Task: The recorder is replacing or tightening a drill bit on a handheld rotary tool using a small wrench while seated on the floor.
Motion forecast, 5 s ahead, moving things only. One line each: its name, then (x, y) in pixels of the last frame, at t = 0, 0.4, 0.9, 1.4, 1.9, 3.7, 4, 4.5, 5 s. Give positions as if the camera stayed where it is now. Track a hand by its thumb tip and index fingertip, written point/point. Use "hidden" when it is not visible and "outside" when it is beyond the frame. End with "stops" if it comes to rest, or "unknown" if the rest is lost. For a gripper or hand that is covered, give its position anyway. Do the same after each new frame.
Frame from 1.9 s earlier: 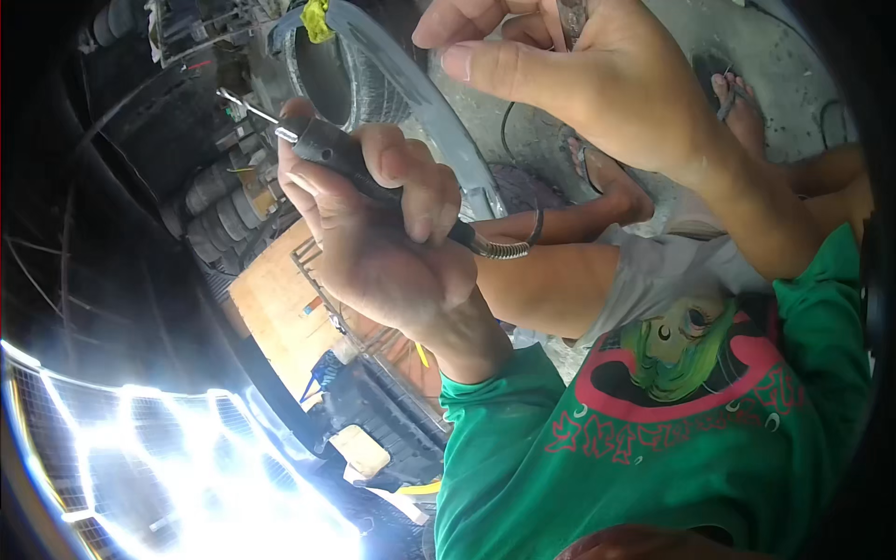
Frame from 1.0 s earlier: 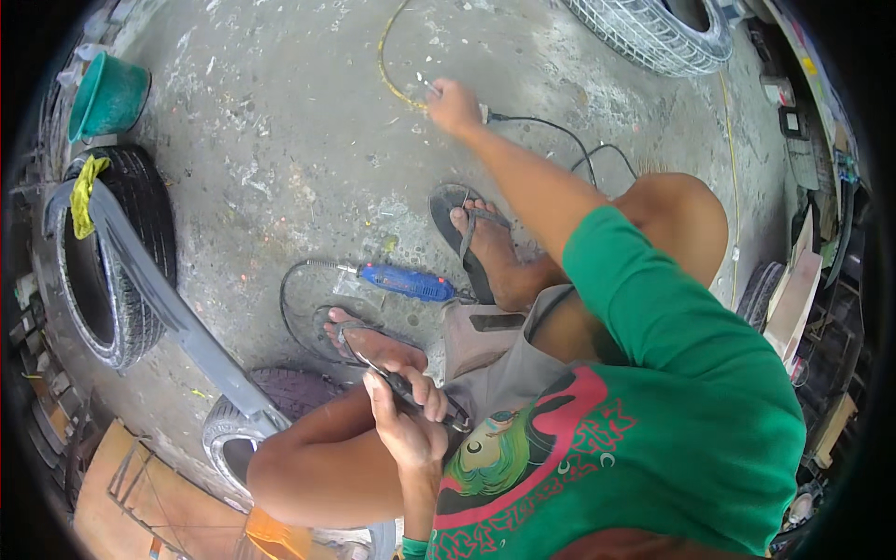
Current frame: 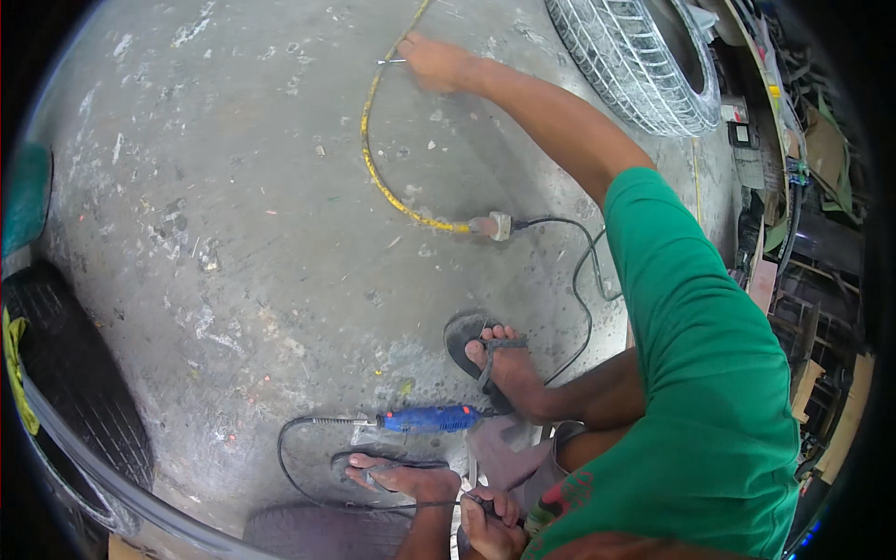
black rotary tool handpiece: (486, 505) (470, 507) (469, 539) outside outside outside outside outside outside
small silver wrench: (395, 60) (483, 13) (490, 29) (502, 58) outside outside outside outside outside
small drill bit with brass collet: (453, 509) (446, 493) (435, 527) outside outside outside outside outside outside
left hand: (466, 506)/(485, 493) (456, 470)/(481, 455) (406, 413)/(439, 400) outside/(449, 550) outside outside outside outside outside
right hand: (420, 66)/(408, 53) (483, 19)/(480, 23) (531, 30)/(537, 24) (551, 65)/(534, 62) outside outside outside outside outside

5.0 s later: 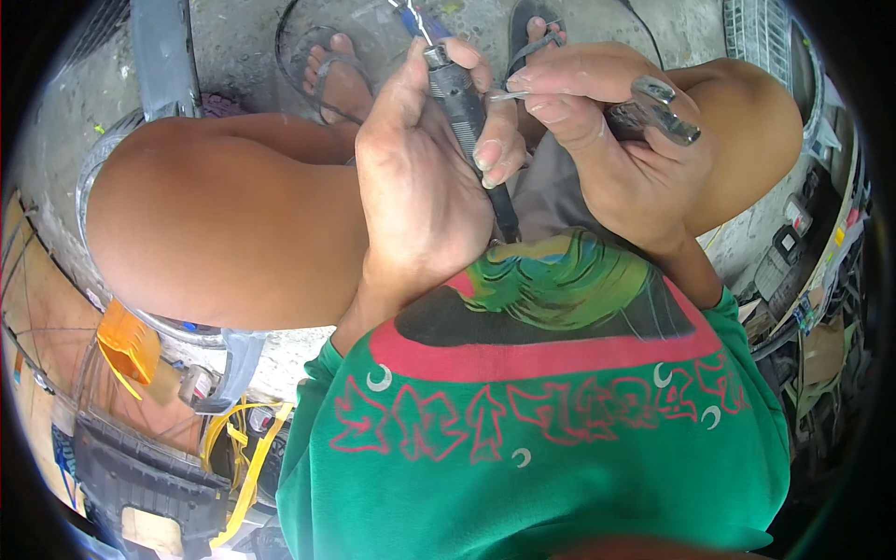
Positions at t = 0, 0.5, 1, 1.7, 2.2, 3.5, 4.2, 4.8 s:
black rotary tool handpiece: (463, 115) (461, 108) (460, 115) (465, 108) (470, 109) (472, 146) (527, 177) (546, 157)
small silver wrench: (651, 109) (635, 106) (638, 116) (561, 148) (498, 167) (533, 93) (550, 116) (564, 137)
thin metal locking pin: (510, 95) (498, 96) (489, 91) (463, 78) hidden hidden hidden hidden
small drill bit with brass collet: (419, 22) (410, 20) (405, 20) (418, 24) (429, 19) (447, 63) (532, 92) (554, 86)
small metal collet nut: (435, 56) (429, 49) (422, 48) (432, 42) (445, 46) (458, 102) (530, 135) (547, 124)
left hand: (401, 54)/(461, 43) (382, 53)/(453, 28) (385, 58)/(444, 28) (383, 53)/(457, 31) (404, 49)/(470, 34) (399, 96)/(486, 96) (471, 116)/(566, 157) (520, 156)/(567, 163)
right hand: (542, 106)/(537, 83) (532, 103)/(516, 81) (510, 115)/(517, 63) (479, 107)/(495, 61) (530, 109)/(495, 72) (579, 117)/(542, 83) (563, 123)/(521, 109) (609, 149)/(563, 105)

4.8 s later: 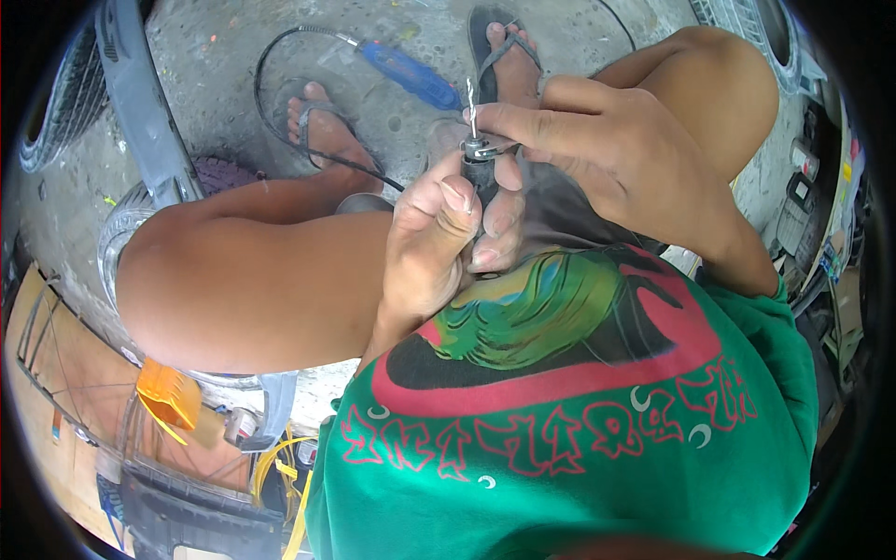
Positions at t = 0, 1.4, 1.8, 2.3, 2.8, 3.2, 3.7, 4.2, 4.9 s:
black rotary tool handpiece: (480, 176) (480, 121) (508, 148) (499, 142) (508, 130) (516, 111) (504, 117) (484, 148) (507, 174)
small silver wrench: (504, 148) (520, 106) (512, 138) (537, 96) (568, 125) (625, 142) (531, 99) (545, 85) (574, 57)
thin metal locking pin: hidden hidden hidden hidden (519, 153) (527, 133) (522, 127) (487, 165) (503, 193)
small drill bit with brass collet: (472, 106) (501, 71) (505, 100) (508, 89) (531, 83) (536, 77) (521, 68) (482, 90) (518, 115)
small metal collet nut: (475, 144) (489, 98) (498, 130) (501, 123) (517, 108) (520, 98) (509, 94) (483, 123) (513, 148)
left hand: (449, 184)/(509, 174) (504, 122)/(468, 101) (501, 139)/(506, 146) (532, 136)/(505, 139) (517, 138)/(485, 115) (513, 131)/(497, 106) (531, 122)/(504, 117) (527, 178)/(497, 182) (557, 221)/(507, 201)
right hand: (555, 147)/(492, 119) (542, 119)/(505, 108) (533, 139)/(497, 112) (570, 110)/(537, 87) (596, 137)/(561, 143) (597, 137)/(609, 161) (553, 119)/(547, 130) (532, 124)/(495, 116) (538, 115)/(513, 81)

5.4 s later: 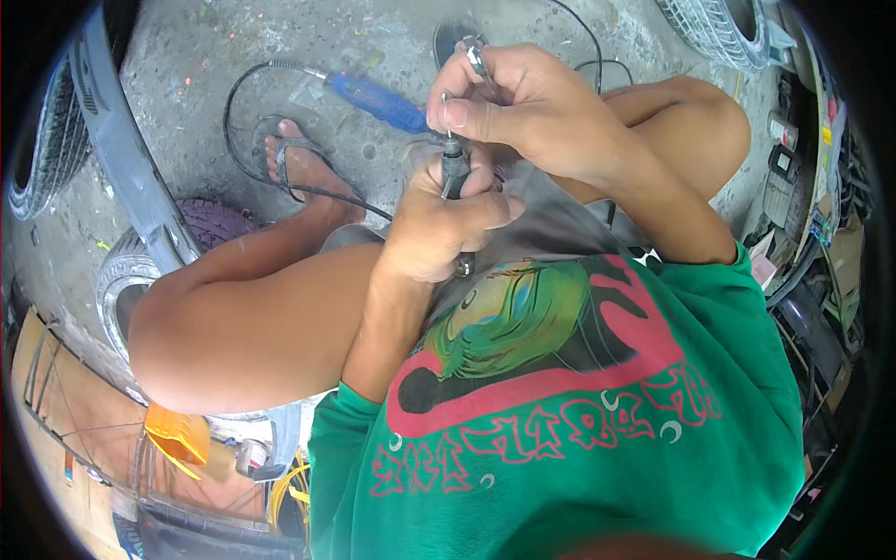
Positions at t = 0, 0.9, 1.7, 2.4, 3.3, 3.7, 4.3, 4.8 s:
black rotary tool handpiece: (455, 174) (470, 171) (479, 172) (502, 188) (512, 198) (515, 204) (530, 212) (529, 232)
small silver wrench: (483, 70) (497, 86) (509, 63) (556, 84) (551, 123) (547, 139) (589, 170) (624, 188)
thin metal locking pin: (447, 189) hidden hidden hidden (531, 205) (536, 209) (547, 221) (543, 247)
small drill bit with brass collet: (447, 112) (469, 106) (484, 103) (525, 127) (548, 143) (556, 150) (572, 177) (583, 199)
small metal collet nut: (452, 146) hidden (483, 141) (515, 154) (532, 167) (542, 176) (557, 188) (559, 212)
left hand: (511, 207)/(463, 194) (487, 172)/(498, 147) (497, 181)/(487, 131) (539, 202)/(531, 160) (561, 214)/(545, 174) (566, 220)/(549, 171) (573, 247)/(566, 185) (563, 273)/(562, 207)
right hand: (443, 117)/(443, 129) (471, 138)/(445, 95) (483, 122)/(454, 75) (529, 132)/(497, 77) (559, 166)/(581, 136) (568, 180)/(560, 149) (587, 177)/(605, 164) (614, 193)/(619, 167)

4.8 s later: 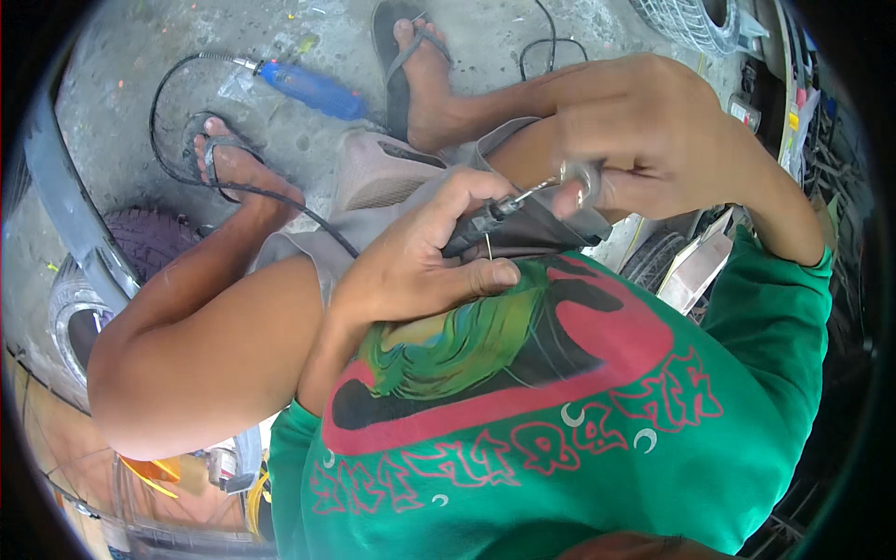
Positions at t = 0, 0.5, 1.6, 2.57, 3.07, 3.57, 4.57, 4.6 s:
black rotary tool handpiece: (472, 230) (479, 219) (401, 219) (408, 163) (378, 167) (335, 162) (343, 161) (345, 160)
small silver wrench: (585, 179) (575, 176) (568, 116) (481, 95) (442, 90) (409, 181) (429, 177) (429, 178)
thin metal locking pin: (489, 246) (498, 236) (414, 231) hidden hidden (287, 165) (297, 172) (305, 170)
small drill bit with brass collet: (535, 190) (536, 188) (430, 144) (402, 53) (332, 66) (227, 85) (257, 74) (260, 71)
small metal collet nut: (507, 206) (514, 199) (416, 178) (369, 125) (346, 100) (322, 105) (274, 118) (278, 117)
left hand: (513, 275)/(511, 200) (517, 263)/(518, 193) (446, 274)/(440, 176) (371, 110)/(429, 132) (335, 123)/(340, 107) (260, 121)/(246, 86) (251, 59)/(260, 21) (255, 65)/(271, 19)
right hand: (573, 185)/(580, 155) (544, 188)/(557, 165) (586, 129)/(536, 102) (409, 49)/(402, 67) (397, 112)/(383, 111) (363, 223)/(390, 208) (394, 213)/(414, 201) (395, 214)/(409, 202)

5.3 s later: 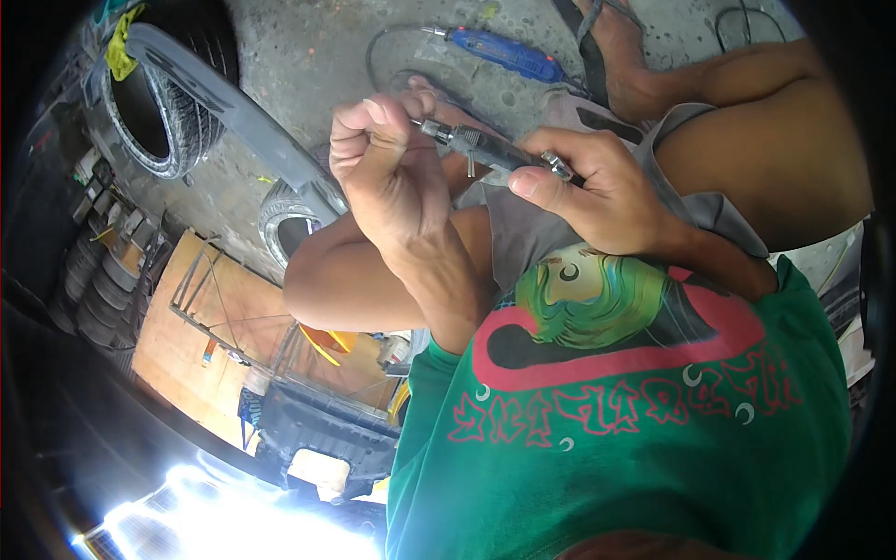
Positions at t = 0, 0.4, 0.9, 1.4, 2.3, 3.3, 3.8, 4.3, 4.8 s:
black rotary tool handpiece: (503, 155) (518, 163) (531, 142) (526, 136) (527, 141) (534, 120) (560, 112) (559, 61) (591, 64)
small silver wrench: (561, 168) (581, 173) (596, 158) (591, 158) (588, 158) (587, 144) hidden hidden hidden
small drill bit with brass collet: (414, 122) (420, 123) (441, 91) (417, 79) (442, 99) (434, 68) (507, 137) (458, 66) (432, 34)
small metal collet nut: (435, 130) (461, 139) (479, 111) (472, 107) (398, 83) hidden hidden hidden hidden
left hand: (372, 112)/(382, 110) (404, 133)/(404, 89) (346, 81)/(364, 61) (421, 93)/(439, 78) (358, 91)/(375, 61) (368, 52)/(415, 42) (456, 118)/(484, 128) (490, 81)/(509, 88) (473, 5)/(492, 16)
right hand: (517, 186)/(522, 179) (539, 191)/(539, 199) (551, 173)/(552, 186) (545, 168)/(547, 181) (545, 169)/(547, 182) (548, 146)/(547, 158) (534, 146)/(526, 135) (537, 113)/(555, 139) (557, 86)/(567, 116)

